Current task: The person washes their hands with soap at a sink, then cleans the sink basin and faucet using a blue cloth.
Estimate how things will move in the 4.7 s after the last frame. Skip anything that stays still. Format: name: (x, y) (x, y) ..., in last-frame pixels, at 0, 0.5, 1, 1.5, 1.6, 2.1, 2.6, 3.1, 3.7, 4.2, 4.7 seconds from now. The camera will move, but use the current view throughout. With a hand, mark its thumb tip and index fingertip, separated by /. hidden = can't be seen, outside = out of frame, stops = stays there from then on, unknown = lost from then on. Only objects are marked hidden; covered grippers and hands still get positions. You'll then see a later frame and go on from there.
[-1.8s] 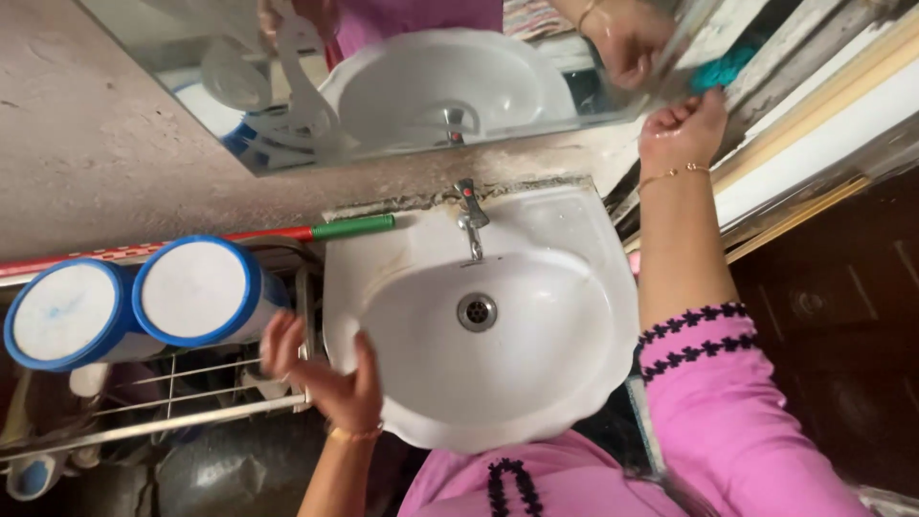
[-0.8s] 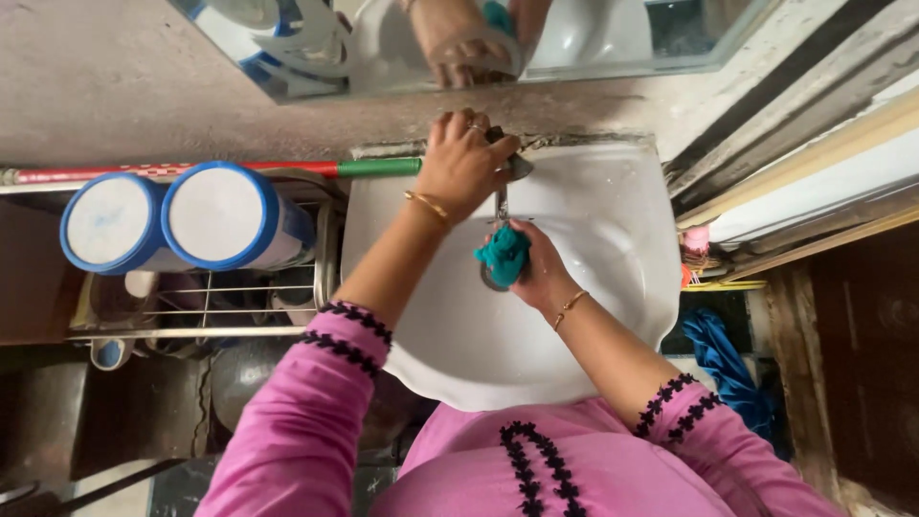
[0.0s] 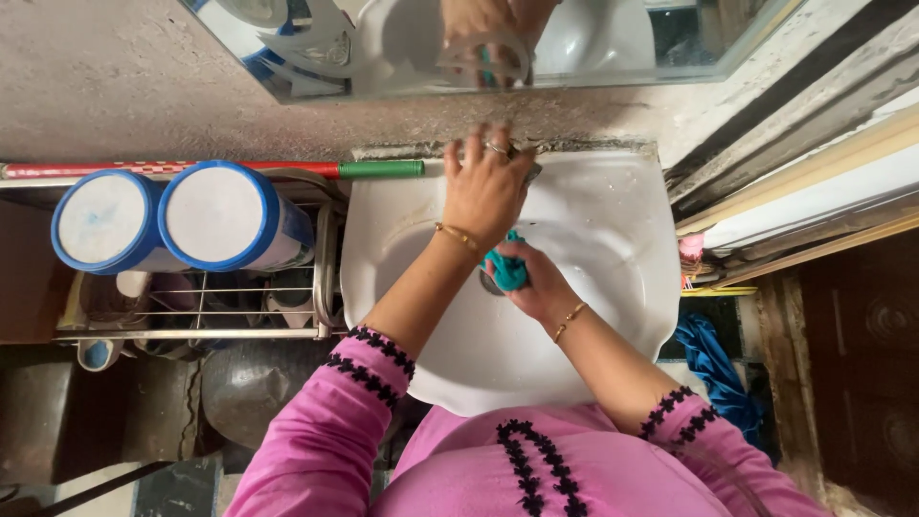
teal cleaning cloth: (507, 267) (520, 281) (544, 174) (548, 213) (633, 174) (619, 230) (417, 213) (371, 317) (536, 362) (403, 280) (396, 299)
chrome faucet handle with red dot: (523, 167) (474, 165) stops
left hand: (520, 178)/(530, 151) (427, 242)/(427, 223) (345, 313)/(336, 295) (371, 315)/(344, 289) (372, 313)/(346, 287) (365, 319)/(299, 297) (371, 337)/(306, 300) (356, 350)/(306, 296) (405, 326)/(383, 281) (388, 315)/(362, 270) (384, 308)/(356, 264)
right hand: (507, 239)/(502, 238) (503, 265)/(515, 276) (494, 214)/(515, 181) (562, 208)/(563, 191) (605, 200)/(601, 187) (602, 241)/(588, 216) (382, 255)/(389, 212) (382, 337)/(357, 316) (523, 371)/(514, 353) (398, 328)/(392, 273) (389, 344)/(390, 291)

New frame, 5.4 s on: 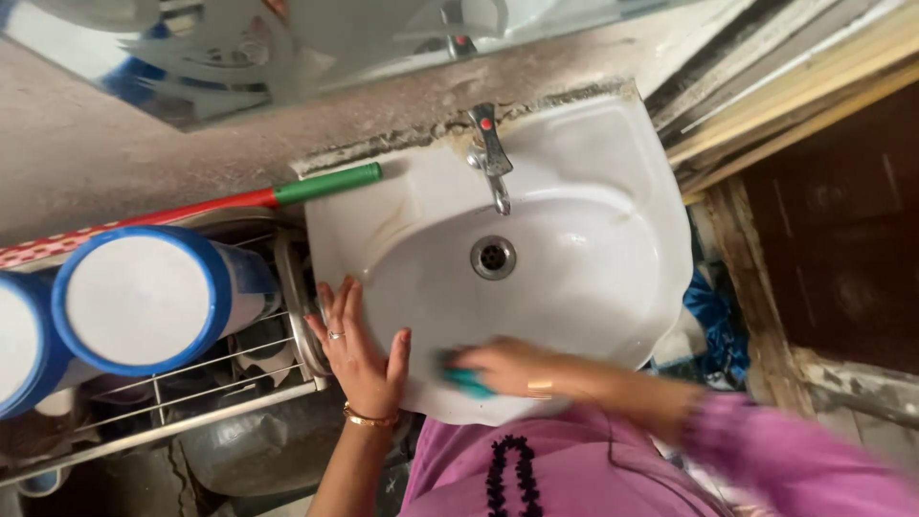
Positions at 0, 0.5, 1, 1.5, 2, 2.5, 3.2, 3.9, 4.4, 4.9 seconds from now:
teal cleaning cloth: (465, 376) (418, 349) (532, 219) (540, 167) (568, 183) (488, 146) (508, 242) (602, 167) (420, 377) (551, 295)
left hand: (410, 325)/(353, 284) (414, 320)/(365, 282) (405, 328)/(355, 290) (401, 320)/(360, 291) (404, 316)/(367, 289) (400, 313)/(366, 288) (397, 311)/(372, 287) (390, 312)/(366, 291) (391, 311)/(370, 290) (410, 320)/(389, 298)
right hand: (482, 375)/(454, 367) (418, 358)/(401, 314) (545, 231)/(536, 203) (543, 208)/(540, 164) (584, 183)/(559, 159) (487, 184)/(488, 183) (500, 178)/(499, 199) (629, 161)/(605, 134) (425, 407)/(416, 351) (542, 331)/(550, 261)

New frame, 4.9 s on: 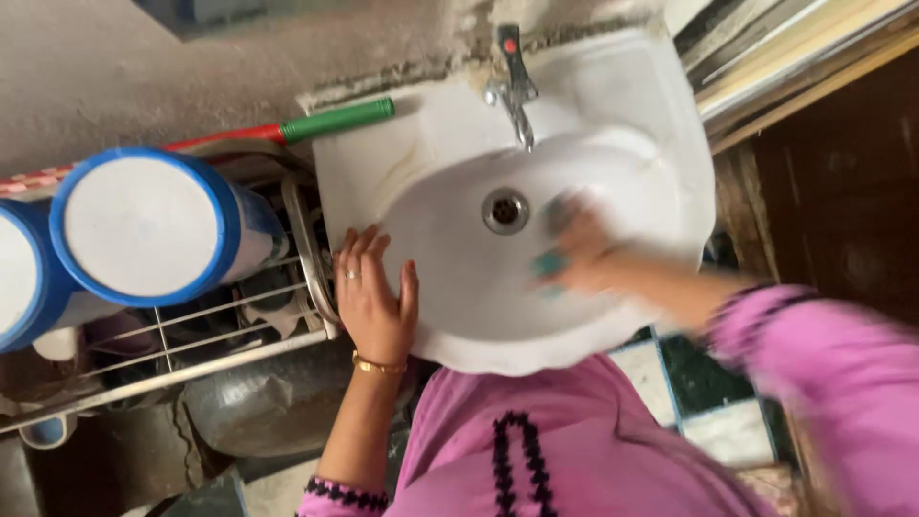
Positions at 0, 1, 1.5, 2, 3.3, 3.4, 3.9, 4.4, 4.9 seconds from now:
teal cleaning cloth: (553, 251) (579, 126) (413, 227) (416, 123) (454, 222) (547, 196) (609, 269) (479, 222) (405, 195)
left hand: (408, 259)/(387, 234) (387, 283)/(365, 228) (383, 297)/(328, 241) (396, 286)/(359, 234) (422, 244)/(386, 202) (421, 243)/(389, 200) (417, 239)/(382, 202) (423, 248)/(375, 207) (376, 296)/(303, 256)
right hand: (541, 287)/(554, 217) (517, 87)/(552, 95) (406, 231)/(410, 214) (403, 154)/(410, 105) (477, 256)/(452, 206) (559, 236)/(552, 168) (590, 312)/(565, 279) (483, 265)/(478, 191) (377, 265)/(377, 212)

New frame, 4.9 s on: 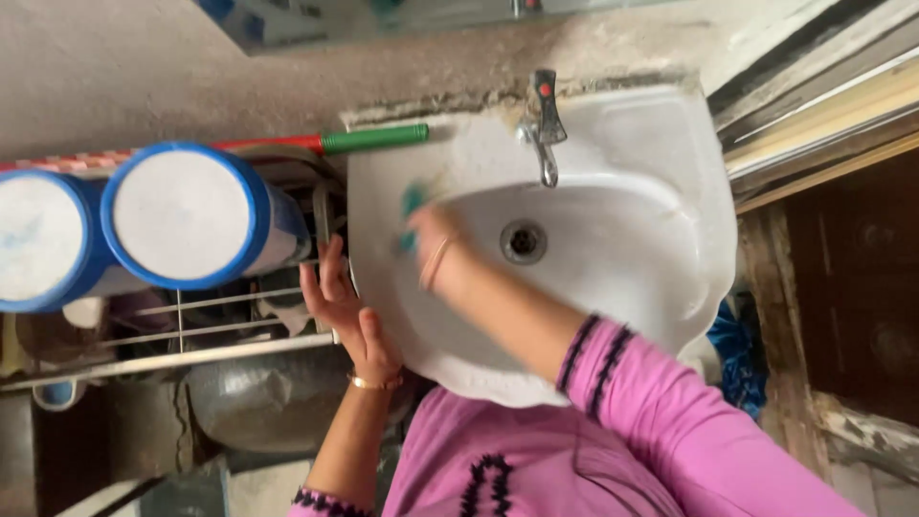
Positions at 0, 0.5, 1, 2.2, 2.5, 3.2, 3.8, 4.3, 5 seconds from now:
teal cleaning cloth: (412, 215) (424, 212) (551, 299) (645, 205) (618, 326) (444, 191) (510, 400) (569, 84) (540, 148)
left hand: (369, 314)/(304, 269) (381, 306)/(299, 262) (392, 297)/(326, 248) (387, 276)/(383, 235) (393, 274)/(383, 235) (370, 293)/(358, 268) (368, 279)/(365, 263) (430, 254)/(430, 235) (480, 184)/(486, 150)
right hand: (379, 281)/(384, 230) (390, 213)/(420, 195) (541, 331)/(549, 260) (650, 242)/(623, 199) (637, 337)/(624, 316) (442, 214)/(437, 171) (543, 416)/(497, 413) (560, 98)/(575, 62) (526, 143)/(521, 144)

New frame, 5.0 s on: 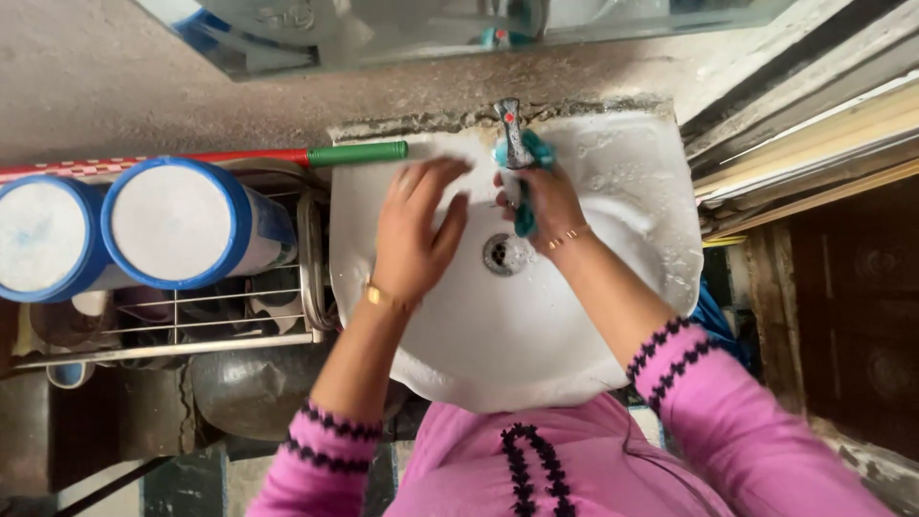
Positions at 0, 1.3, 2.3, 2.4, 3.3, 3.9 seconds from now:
teal cleaning cloth: (526, 165) (511, 251) (509, 226) (522, 240) (499, 246) (508, 226)
chrome faucet handle with red dot: (511, 132) (533, 135) (522, 119) stops
left hand: (462, 200)/(466, 168) (549, 163)/(546, 138) (483, 185)/(459, 164) (501, 222)/(488, 221) (511, 211)/(510, 210) (500, 194)/(504, 195)
right hand: (512, 160)/(508, 160) (514, 233)/(498, 227) (514, 242)/(525, 229) (512, 245)/(525, 234) (515, 228)/(509, 205) (511, 251)/(518, 250)

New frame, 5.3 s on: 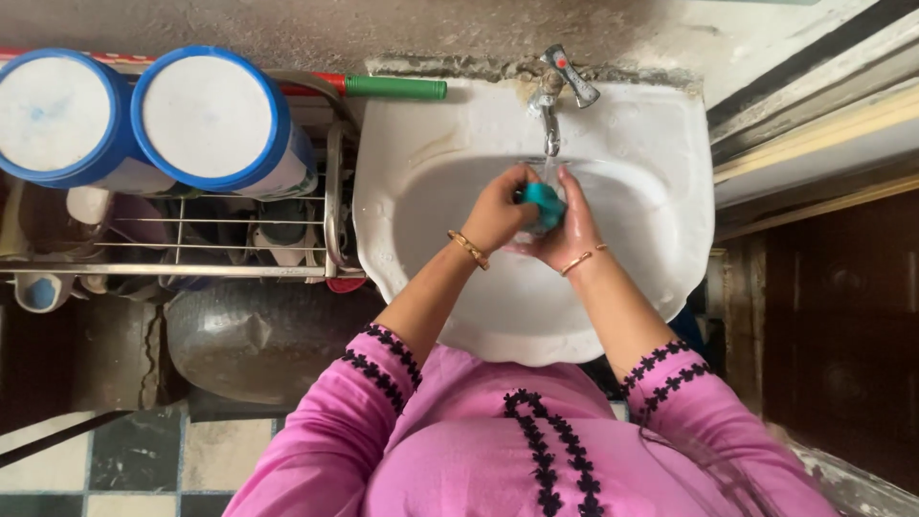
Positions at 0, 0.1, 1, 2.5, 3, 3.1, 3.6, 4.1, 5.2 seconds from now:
teal cleaning cloth: (541, 205) (538, 212) (539, 219) (499, 199) (517, 203) (510, 187) (523, 216) (575, 175) (520, 197)
left hand: (535, 211)/(538, 188) (532, 222)/(538, 189) (500, 145)/(493, 131) (475, 151)/(476, 155) (508, 177)/(501, 180) (495, 165)/(490, 173) (481, 191)/(480, 195) (548, 202)/(541, 187) (518, 184)/(518, 188)
right hand: (559, 177)/(525, 185) (552, 171)/(514, 174) (560, 189)/(526, 178) (543, 202)/(553, 208) (541, 203)/(546, 204) (550, 206)/(554, 204) (590, 177)/(579, 177) (616, 150)/(605, 150) (536, 197)/(518, 188)

